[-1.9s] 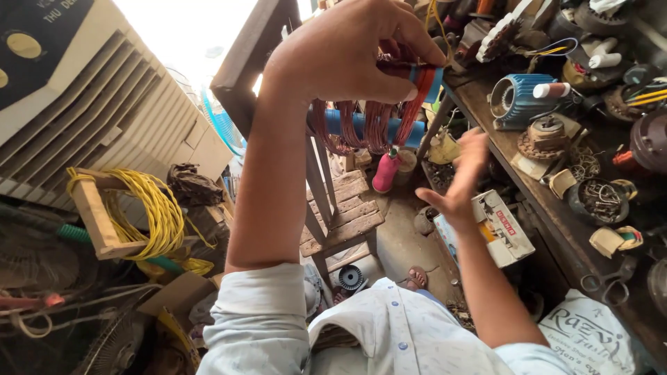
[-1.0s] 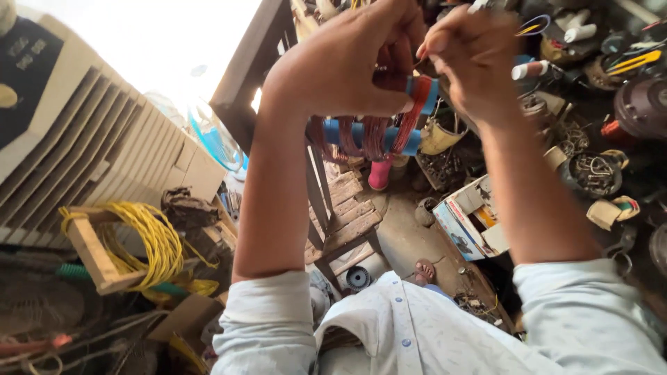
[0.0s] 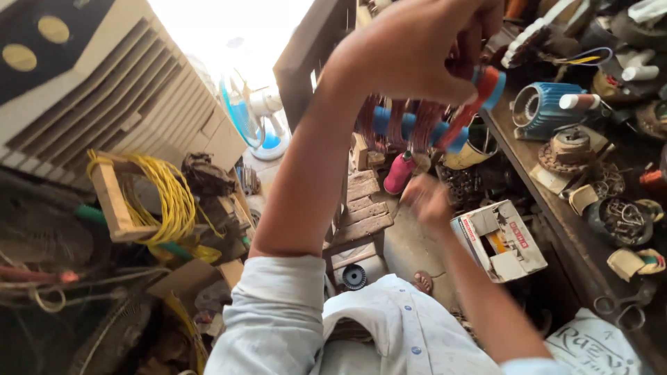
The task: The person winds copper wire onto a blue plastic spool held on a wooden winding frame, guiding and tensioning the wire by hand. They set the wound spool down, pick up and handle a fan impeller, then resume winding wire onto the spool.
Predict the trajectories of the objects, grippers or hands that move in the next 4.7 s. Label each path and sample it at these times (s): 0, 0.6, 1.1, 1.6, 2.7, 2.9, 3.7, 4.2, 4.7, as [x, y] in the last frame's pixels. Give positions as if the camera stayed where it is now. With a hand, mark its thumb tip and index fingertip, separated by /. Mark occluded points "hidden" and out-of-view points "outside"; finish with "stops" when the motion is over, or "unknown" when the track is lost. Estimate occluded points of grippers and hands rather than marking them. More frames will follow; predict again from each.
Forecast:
winding frame with two blue pipes: [311, 83] [312, 88] [323, 92] [317, 94] [305, 90] [307, 97] [294, 91] [322, 179] [328, 190]
bundle of copper wire coils: [425, 120] [429, 131] [439, 147] [441, 146] [428, 132] [435, 145] [419, 150] [388, 161] [382, 163]
left hand: [469, 91]/[487, 28] [470, 104]/[487, 46] [495, 123]/[509, 62] [482, 122]/[508, 61] [460, 98]/[470, 70] [475, 123]/[493, 66] [468, 127]/[487, 57] [438, 160]/[457, 119] [416, 187]/[440, 141]
right hand: [401, 186]/[404, 194] [413, 171]/[412, 179] [496, 104]/[482, 106] [564, 97]/[555, 110] [488, 232]/[489, 243] [507, 80]/[500, 92] [516, 73]/[519, 78] [434, 152]/[428, 139] [437, 159]/[435, 132]

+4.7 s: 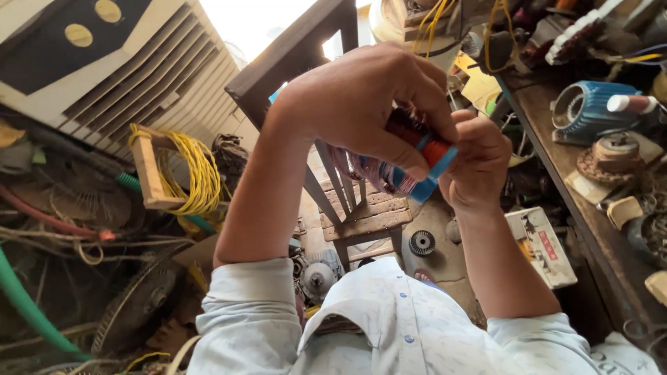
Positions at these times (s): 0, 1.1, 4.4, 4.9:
winding frame with two blue pipes: [333, 177] [342, 113] hidden hidden
bundle of copper wire coils: [386, 156] [351, 119] hidden hidden
left hand: [416, 181]/[443, 140] [478, 203]/[451, 146] unknown
right hand: [443, 158]/[444, 131] [393, 189]/[391, 174] [532, 292]/[523, 304] [538, 250]/[523, 266]

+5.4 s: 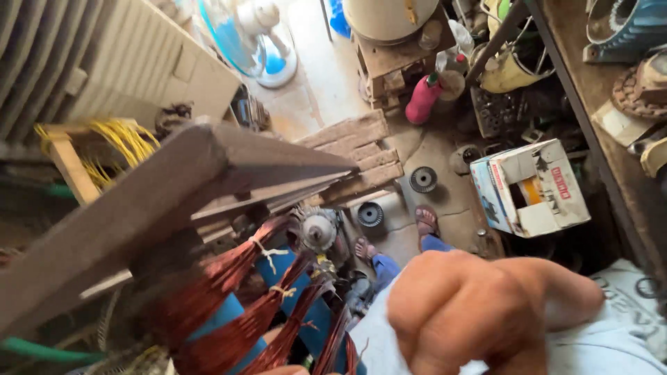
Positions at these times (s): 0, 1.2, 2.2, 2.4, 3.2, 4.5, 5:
winding frame with two blue pipes: [224, 193] [136, 153] [120, 168] [121, 171] [110, 148] [134, 187] [121, 185]
bundle of copper wire coils: [250, 312] [139, 242] [104, 262] [113, 270] [68, 234] [126, 274] [155, 279]
left hand: [312, 358]/[320, 373] [303, 372]/[307, 332] outside/[301, 333] outside/[304, 348] [283, 305]/[299, 307] [340, 335]/[394, 357] [348, 370]/outside
right hand: outside/[495, 368] [362, 257]/[334, 238] [340, 243]/[332, 226] [360, 221]/[370, 213] [359, 202]/[379, 181] [396, 292]/[424, 304] [341, 294]/[350, 252]

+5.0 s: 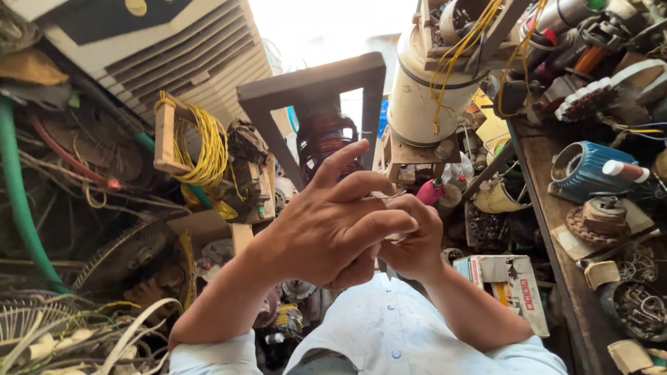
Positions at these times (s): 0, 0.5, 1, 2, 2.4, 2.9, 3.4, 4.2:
winding frame with two blue pipes: [321, 109] [328, 107] [329, 113] [329, 163] [335, 144] stops
bundle of copper wire coils: [326, 144] [334, 144] [352, 188] [356, 249] [353, 244] [352, 263] [352, 278] [339, 250]
left hand: [380, 238]/[412, 219] [403, 257]/[413, 231] [396, 259]/[333, 183] [379, 327]/[314, 201] [370, 277]/[327, 221] [375, 288]/[334, 251] [366, 286]/[339, 263] [354, 259]/[326, 230]
right hand: [364, 241]/[379, 215] [412, 239]/[406, 219] [390, 308]/[415, 314] [429, 213]/[365, 199] [378, 268]/[367, 221] [354, 284]/[366, 241] [353, 283]/[368, 266] [351, 247]/[358, 230]

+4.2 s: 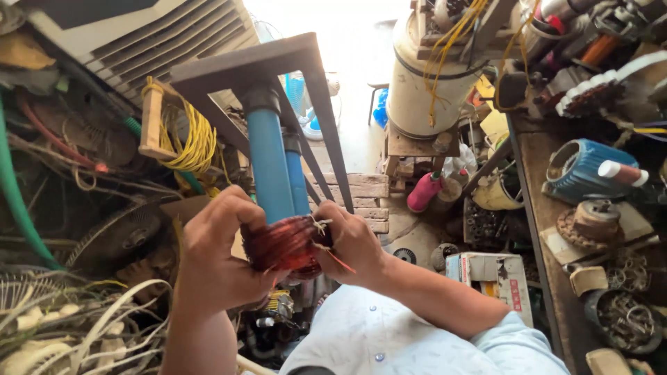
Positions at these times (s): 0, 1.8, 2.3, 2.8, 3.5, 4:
winding frame with two blue pipes: [276, 115] hidden hidden [307, 119] [286, 125] [195, 186]
bundle of copper wire coils: [286, 246] outside [657, 239] [652, 247] hidden hidden
right hand: [310, 242]/[319, 225] outside [649, 232]/outside [639, 238]/[664, 238] [306, 215]/[320, 180] [271, 236]/[281, 202]

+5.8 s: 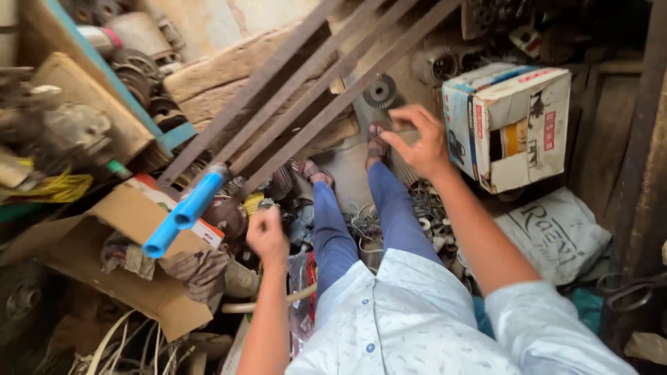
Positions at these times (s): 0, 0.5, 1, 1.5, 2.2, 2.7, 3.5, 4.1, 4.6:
winding frame with two blue pipes: [307, 89] [330, 62] [339, 70] [327, 77] outside stops
grey ribbed spool of copper wire: [379, 91] [379, 91] [381, 90] [408, 129] [299, 253] [220, 350] outside outside outside
left hand: [269, 206]/[272, 219] [307, 110]/[293, 125] [293, 127]/[281, 140] [306, 111]/[291, 117] outside/[239, 291] outside unknown
right hand: [383, 136]/[392, 113] [362, 130]/[369, 118] [349, 103]/[358, 90] [399, 161]/[413, 154] [325, 345]/[362, 342] [362, 311]/[307, 290] [255, 325]/[254, 331] [304, 298]/[312, 296] [307, 315]/[305, 305]

